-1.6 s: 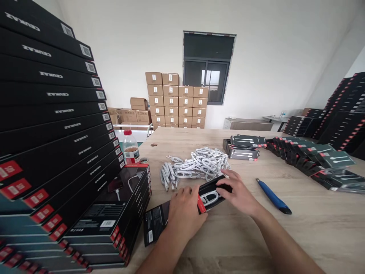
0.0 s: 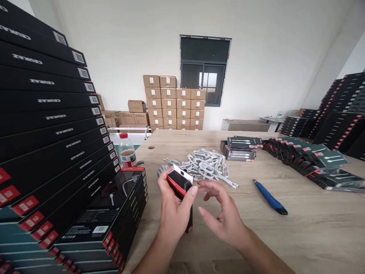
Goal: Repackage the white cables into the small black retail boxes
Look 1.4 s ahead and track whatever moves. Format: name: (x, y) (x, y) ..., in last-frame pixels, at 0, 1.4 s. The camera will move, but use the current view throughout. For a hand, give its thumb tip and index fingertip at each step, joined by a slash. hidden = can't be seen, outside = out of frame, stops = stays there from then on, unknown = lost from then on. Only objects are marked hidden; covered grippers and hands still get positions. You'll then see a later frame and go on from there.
small black retail box with red stripe: (182, 195) (201, 209)
left hand: (190, 185)/(174, 171) (191, 196)/(200, 195)
right hand: (202, 206)/(204, 183) (217, 196)/(209, 195)

